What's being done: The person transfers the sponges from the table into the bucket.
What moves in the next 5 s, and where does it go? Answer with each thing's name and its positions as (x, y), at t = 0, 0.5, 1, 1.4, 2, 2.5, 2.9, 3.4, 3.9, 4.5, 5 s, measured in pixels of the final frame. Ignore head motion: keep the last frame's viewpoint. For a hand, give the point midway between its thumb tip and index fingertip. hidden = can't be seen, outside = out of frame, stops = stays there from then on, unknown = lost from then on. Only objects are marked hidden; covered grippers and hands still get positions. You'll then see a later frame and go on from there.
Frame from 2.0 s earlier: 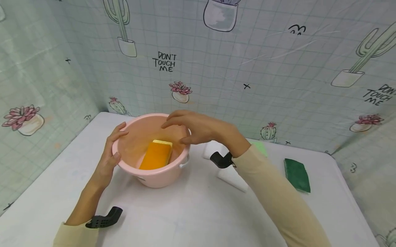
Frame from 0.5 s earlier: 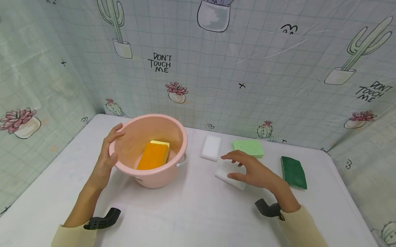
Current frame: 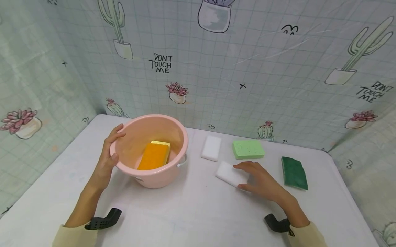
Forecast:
white sponge: (233, 175) (233, 175) (232, 175) (232, 175) (232, 173) (230, 170) (226, 163) (218, 154) (206, 146) (172, 145) (152, 141)
right hand: (235, 178) (240, 179) (241, 181) (241, 181) (242, 177) (242, 173) (239, 166) (232, 157) (220, 149) (189, 144) (168, 139)

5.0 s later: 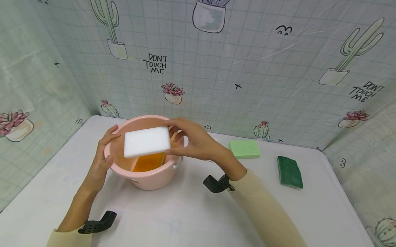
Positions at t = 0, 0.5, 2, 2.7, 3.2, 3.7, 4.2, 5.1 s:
white sponge: (147, 142) (140, 139) (127, 151) stops
right hand: (163, 140) (155, 137) (125, 136) (143, 133) (170, 129) (205, 131) (236, 137) (253, 145)

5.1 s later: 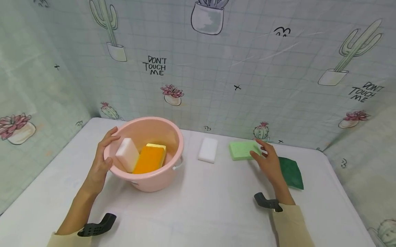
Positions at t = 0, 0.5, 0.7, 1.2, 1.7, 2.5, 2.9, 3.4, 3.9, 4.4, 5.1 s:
light green sponge: (245, 150) (244, 150) (244, 151) (242, 152) (241, 152) (240, 149) (237, 145) (227, 139) (213, 134) (191, 131) (162, 137)
right hand: (253, 146) (253, 148) (253, 149) (249, 154) (248, 156) (248, 153) (246, 149) (238, 144) (226, 138) (204, 133) (175, 131)

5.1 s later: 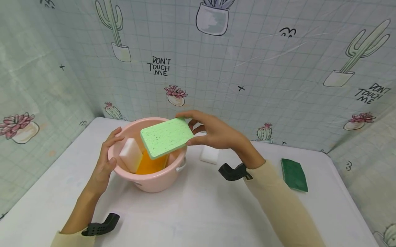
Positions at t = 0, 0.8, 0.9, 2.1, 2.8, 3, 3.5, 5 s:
light green sponge: (167, 138) (149, 151) (149, 151) (146, 158) stops
right hand: (179, 131) (157, 140) (156, 142) (147, 145) (157, 142) (162, 141) (187, 137) (213, 145)

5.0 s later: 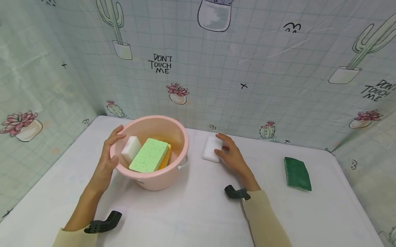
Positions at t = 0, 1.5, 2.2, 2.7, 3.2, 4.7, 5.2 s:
white sponge: (212, 149) (209, 160) (208, 162) (210, 159) (213, 150) (192, 138) (187, 136)
right hand: (215, 143) (218, 155) (218, 161) (219, 159) (223, 153) (208, 138) (203, 134)

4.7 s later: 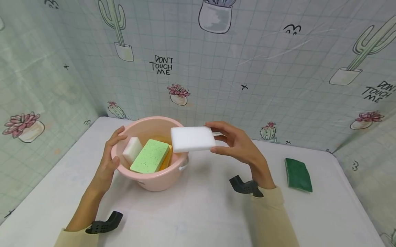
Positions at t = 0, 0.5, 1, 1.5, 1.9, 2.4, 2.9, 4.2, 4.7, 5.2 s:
white sponge: (193, 139) (188, 136) (185, 136) (181, 140) (179, 145) (179, 147) (178, 154) stops
right hand: (208, 139) (204, 135) (198, 131) (188, 134) (178, 139) (175, 144) (178, 145) (248, 152) (281, 158) (301, 162)

